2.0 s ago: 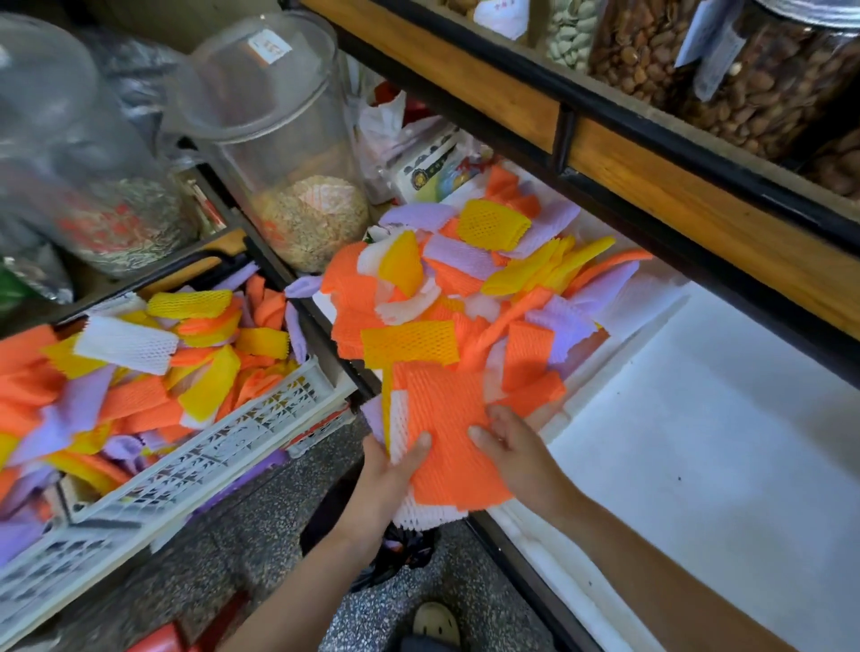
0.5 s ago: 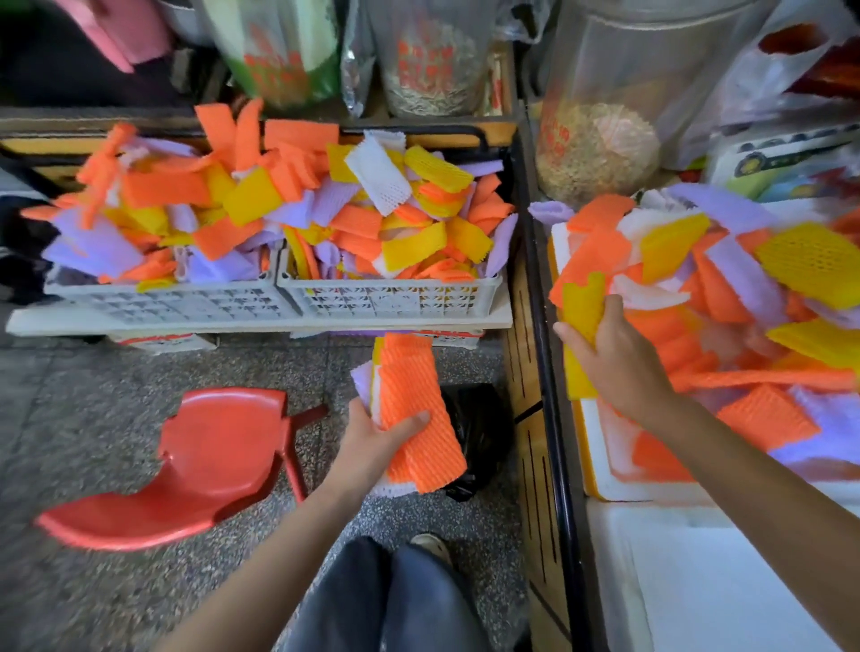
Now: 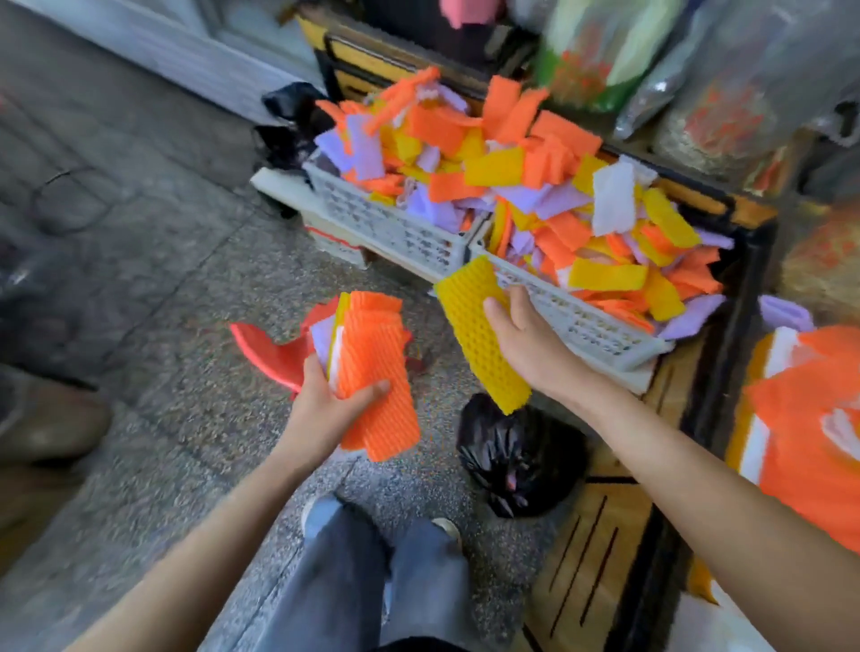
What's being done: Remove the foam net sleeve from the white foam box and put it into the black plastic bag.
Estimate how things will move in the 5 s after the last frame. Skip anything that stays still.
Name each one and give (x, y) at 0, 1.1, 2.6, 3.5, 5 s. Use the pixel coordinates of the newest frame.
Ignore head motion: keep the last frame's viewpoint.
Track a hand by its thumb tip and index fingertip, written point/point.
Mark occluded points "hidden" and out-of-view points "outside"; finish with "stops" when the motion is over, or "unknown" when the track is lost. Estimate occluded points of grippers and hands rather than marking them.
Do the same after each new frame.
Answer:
black plastic bag: hidden (286, 171) (286, 171) (286, 171) (156, 3)
stack of mixed-color foam net sleeves: (368, 374) outside (101, 24) (259, 130) (223, 73)
yellow foam net sleeve: (481, 332) outside outside (240, 115) (198, 51)
left hand: (388, 385)/(338, 366) outside (81, 25)/(101, 37) (227, 134)/(228, 137) (176, 17)/(178, 24)
right hand: (477, 296)/(482, 291) (5, 236)/(39, 234) (68, 19)/(110, 37) (246, 125)/(272, 135) (208, 66)/(241, 78)

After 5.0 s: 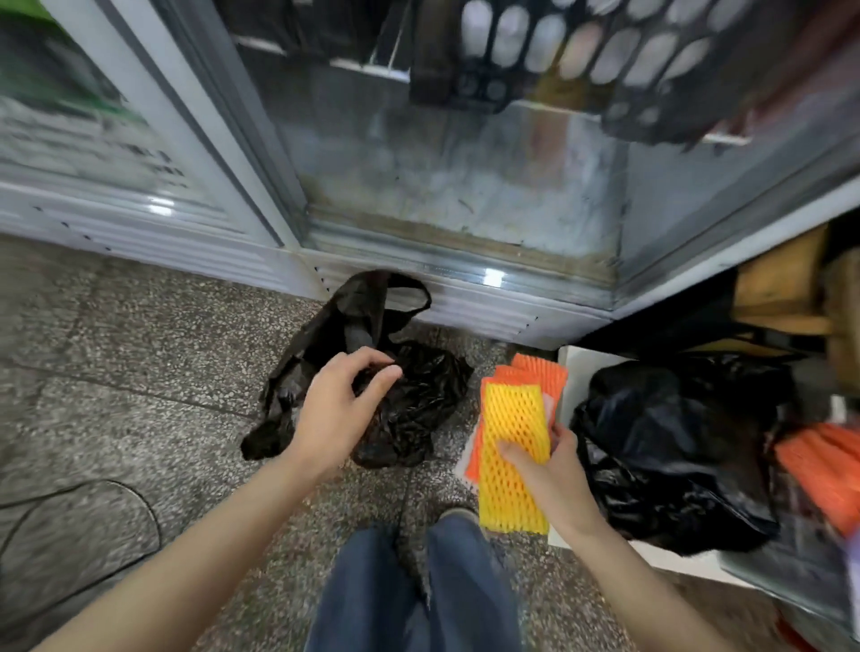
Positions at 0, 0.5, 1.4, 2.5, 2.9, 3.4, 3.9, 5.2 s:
black plastic bag: (336, 356) (400, 460) (533, 643) outside outside hidden hidden hidden
stack of mixed-color foam net sleeves: (516, 430) (568, 470) outside hidden hidden hidden hidden outside
yellow foam net sleeve: (515, 454) (543, 469) outside outside outside hidden hidden hidden
left hand: (400, 369)/(398, 373) (365, 459)/(365, 464) outside unknown
right hand: (496, 441)/(542, 413) (544, 484)/(600, 427) outside unknown

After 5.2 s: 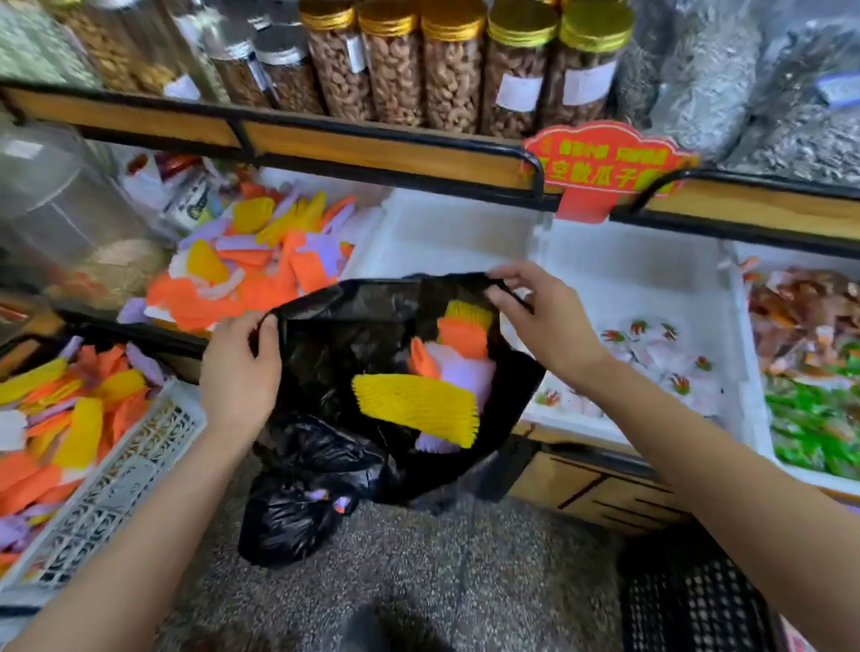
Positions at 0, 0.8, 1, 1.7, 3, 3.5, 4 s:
black plastic bag: (383, 376) (429, 300) (436, 312) (487, 329) stops
bunch of orange and white foam net sleeves: hidden (256, 281) (256, 281) (256, 281) (233, 280) (267, 313) (224, 257)
left hand: (271, 312)/(279, 328) (339, 235)/(328, 248) (352, 230)/(349, 240) (238, 287)/(242, 281) (223, 301)/(234, 278) (187, 340)/(208, 311) (204, 261)/(210, 242)
right hand: (485, 291)/(483, 277) (468, 200)/(465, 197) (466, 208)/(467, 207) (293, 252)/(287, 240) (237, 284)/(236, 294) (260, 310)/(277, 316) (219, 252)/(257, 269)

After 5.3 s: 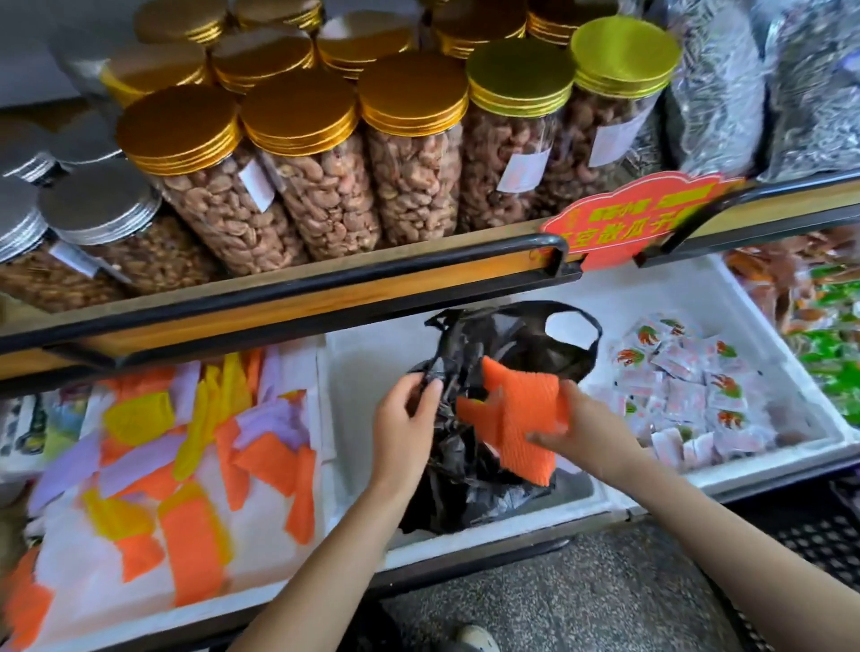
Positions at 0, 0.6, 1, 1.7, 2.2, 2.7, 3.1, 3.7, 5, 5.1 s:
black plastic bag: (490, 410) (436, 425) (431, 420) (410, 431) stops
bunch of orange and white foam net sleeves: (517, 417) (427, 442) (392, 447) hidden hidden hidden hidden hidden hidden hidden
bunch of orange, purple and yellow foam net sleeves: (195, 540) (195, 540) (195, 540) (195, 540) (201, 537) (177, 553) (158, 565) (74, 638) (131, 614) (131, 614)
orange foam net sleeve: (301, 497) (301, 497) (301, 497) (301, 497) (301, 497) (301, 497) (301, 497) (301, 497) (298, 513) (292, 517)
orange foam net sleeve: hidden hidden hidden hidden hidden (238, 566) (236, 566) (234, 567) (152, 605) (152, 605)
left hand: (437, 380)/(441, 376) (326, 410)/(331, 416) (313, 438)/(313, 431) (168, 575)/(154, 548) (205, 537)/(185, 549) (188, 538)/(179, 548) (177, 554)/(177, 567) (89, 631)/(66, 620) (156, 608)/(117, 600) (156, 606)/(116, 599)
right hand: (528, 435)/(553, 391) (434, 434)/(441, 398) (400, 445)/(401, 409) (262, 464)/(265, 410) (254, 474)/(271, 436) (233, 488)/(260, 444) (175, 632)/(166, 584) (244, 576)/(275, 529) (308, 487)/(310, 449) (299, 490)/(300, 462)

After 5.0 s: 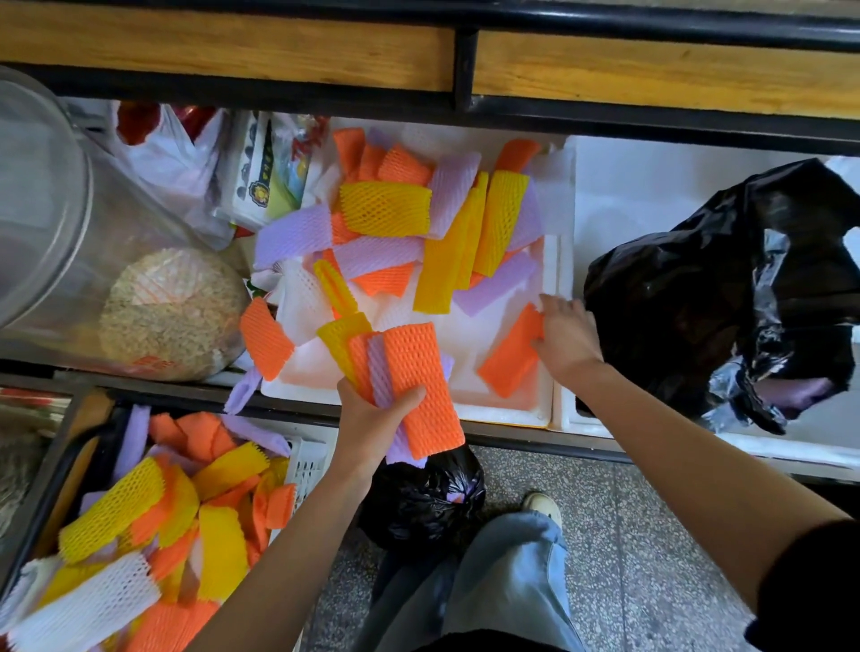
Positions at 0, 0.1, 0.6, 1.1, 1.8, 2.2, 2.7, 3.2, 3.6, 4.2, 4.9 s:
black plastic bag: (726, 302) (726, 302) (726, 302) (726, 302) (726, 302) (723, 324) (690, 307) (705, 324) (720, 311) (686, 307) (695, 307)
bunch of orange, purple and yellow foam net sleeves: (400, 387) (402, 387) (451, 312) outside outside (775, 287) (814, 302) outside (806, 284) (721, 283) (755, 269)
orange foam net sleeve: (513, 352) (513, 354) (553, 232) outside outside outside outside hidden hidden hidden hidden
orange foam net sleeve: (423, 387) (425, 387) (480, 317) outside hidden hidden hidden hidden hidden hidden hidden
left hand: (419, 391)/(374, 370) (420, 389)/(374, 369) (485, 317)/(423, 290) outside outside (761, 291)/(708, 249) (711, 227)/(723, 233) (735, 230)/(737, 240) (737, 238)/(741, 242) (688, 257)/(686, 274) (391, 327)/(391, 314)
right hand: (538, 331)/(545, 294) (535, 331)/(534, 304) (534, 270)/(557, 227) outside (857, 334)/outside (765, 344)/(811, 262) (823, 369)/(841, 254) outside (822, 278)/(827, 245) (697, 305)/(710, 255) (523, 280)/(527, 249)

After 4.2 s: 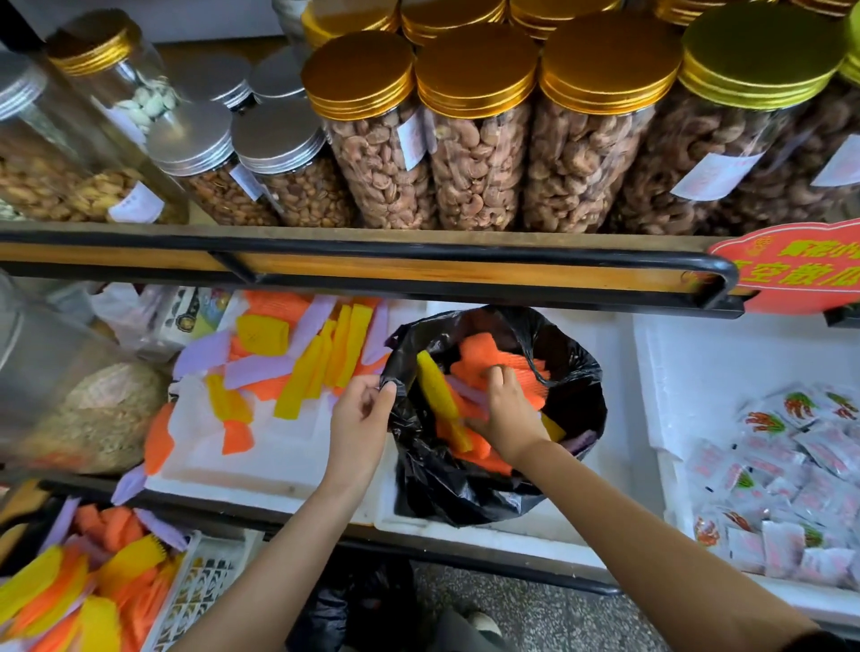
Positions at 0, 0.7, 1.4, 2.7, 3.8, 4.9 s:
black plastic bag: (490, 414) (525, 421) stops
bunch of orange, purple and yellow foam net sleeves: (477, 397) (461, 389) (461, 389) (461, 389) hidden hidden
bunch of yellow foam net sleeves: (305, 370) (305, 370) (309, 379) (228, 446) (224, 429) (198, 421)
purple foam net sleeve: (129, 484) (129, 484) (129, 484) (129, 484) (139, 465) (171, 420)
left hand: (389, 381)/(393, 394) (222, 432)/(227, 420) (218, 397)/(215, 396) (230, 444)/(229, 436) (159, 465)/(138, 444) (170, 455)/(184, 427)
right hand: (460, 415)/(477, 372) (304, 396)/(317, 371) (308, 389)/(335, 379) (244, 458)/(272, 428) (221, 445)/(255, 428) (186, 424)/(216, 428)

